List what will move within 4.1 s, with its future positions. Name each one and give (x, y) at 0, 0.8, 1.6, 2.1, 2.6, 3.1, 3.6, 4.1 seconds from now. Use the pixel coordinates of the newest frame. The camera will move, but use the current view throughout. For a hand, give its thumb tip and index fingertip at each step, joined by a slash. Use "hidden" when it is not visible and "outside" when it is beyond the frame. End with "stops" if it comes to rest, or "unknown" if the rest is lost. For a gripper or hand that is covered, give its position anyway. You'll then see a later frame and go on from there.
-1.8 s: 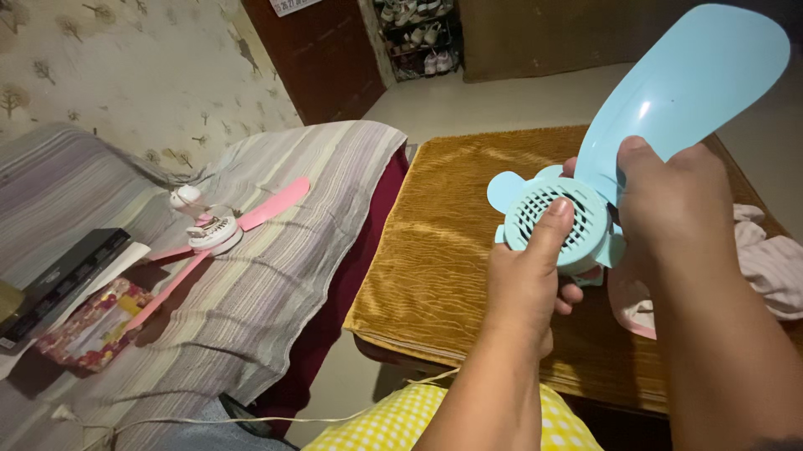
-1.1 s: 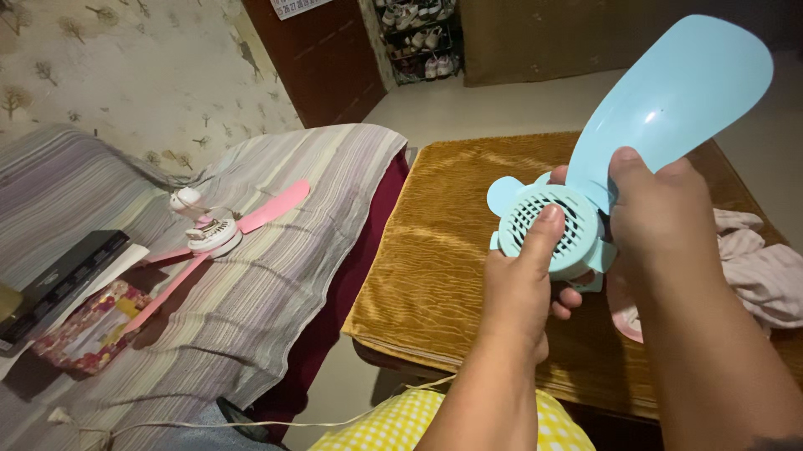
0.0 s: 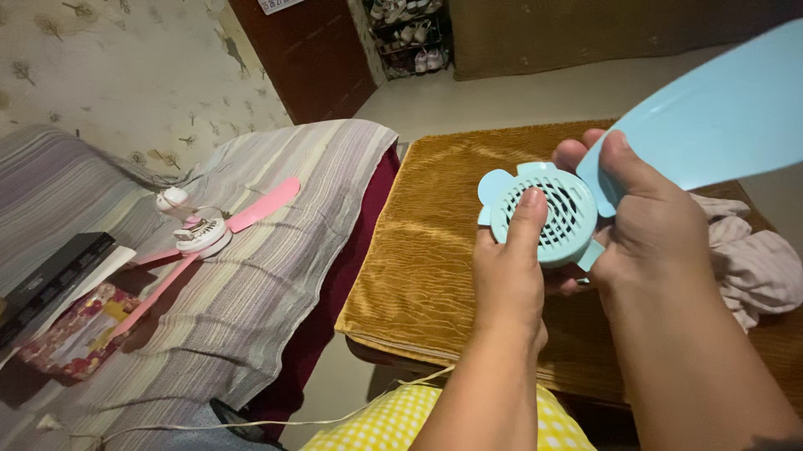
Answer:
blue and white fan motor: (545, 219) (602, 175) (507, 209) (521, 202) (522, 206) (516, 205) (514, 205) (523, 226)
light blue fan blade: (713, 113) (740, 113) (654, 73) (702, 102) (697, 86) (699, 92) (707, 94) (636, 82)
left hand: (532, 191)/(536, 190) (547, 195)/(523, 197) (571, 209)/(539, 181) (583, 211)/(551, 180) (588, 216)/(558, 180) (579, 211)/(553, 182) (575, 210)/(556, 187) (520, 192)/(551, 203)
right hand: (620, 133)/(599, 141) (724, 143)/(677, 132) (594, 144)/(561, 158) (646, 133)/(611, 129) (627, 127)/(598, 124) (624, 133)/(602, 128) (634, 129)/(607, 127) (672, 108)/(593, 125)

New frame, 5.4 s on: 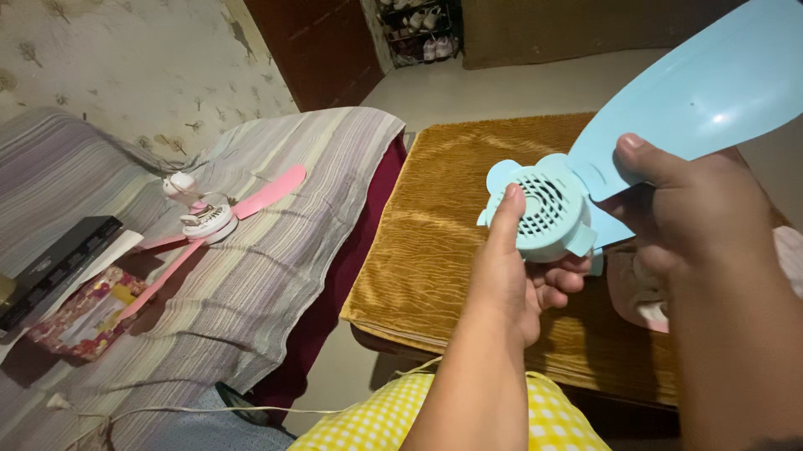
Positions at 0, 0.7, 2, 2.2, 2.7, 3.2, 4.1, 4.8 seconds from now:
light blue fan blade: (700, 98) (694, 96) (688, 95) (679, 94) (686, 93) (687, 84) (683, 82) (702, 84)
left hand: (511, 187)/(574, 226) (510, 185)/(566, 224) (513, 185)/(557, 224) (512, 184)/(557, 223) (508, 182)/(556, 219) (511, 180)/(552, 213) (510, 183)/(544, 209) (535, 173)/(518, 180)
right hand: (630, 137)/(645, 118) (626, 139)/(623, 126) (622, 144)/(614, 135) (615, 146)/(611, 144) (619, 143)/(618, 131) (615, 140)/(619, 127) (608, 144)/(607, 135) (626, 140)/(636, 120)

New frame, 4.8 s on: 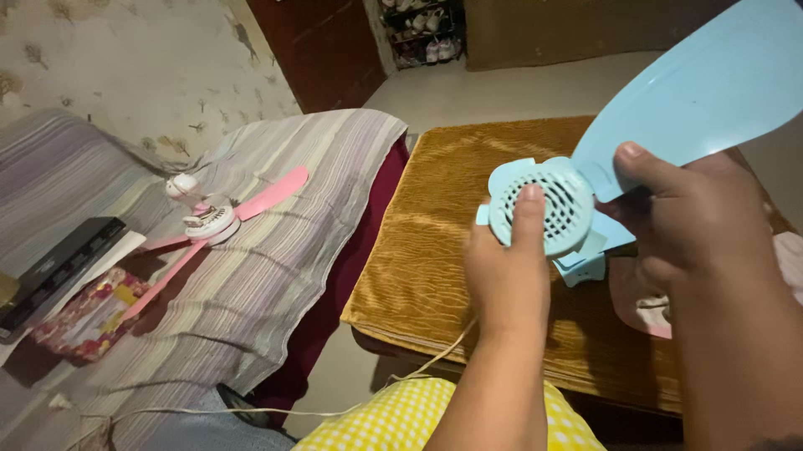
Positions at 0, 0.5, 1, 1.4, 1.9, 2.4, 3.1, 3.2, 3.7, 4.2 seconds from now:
blue and white fan motor: (542, 210) (524, 208) (511, 213) (517, 211) (519, 209) (528, 199) (527, 194) (522, 196) (534, 211) (541, 212)
light blue fan blade: (700, 90) (687, 89) (668, 91) (692, 81) (677, 72) (702, 100) (716, 105) (711, 106) (702, 113) (703, 110)
left hand: (534, 180)/(517, 186) (596, 228)/(505, 154) (543, 220)/(484, 170) (554, 224)/(496, 166) (562, 216)/(497, 166) (586, 218)/(470, 160) (482, 195)/(495, 187) (453, 193)/(481, 178) (478, 193)/(495, 175) (490, 192)/(501, 173)
right hand: (625, 146)/(634, 126) (606, 153)/(607, 150) (570, 161)/(577, 152) (591, 158)/(600, 149) (579, 149)/(592, 148) (625, 152)/(642, 128) (631, 150)/(638, 139) (626, 156)/(628, 148) (634, 157)/(632, 147) (636, 156)/(647, 131)

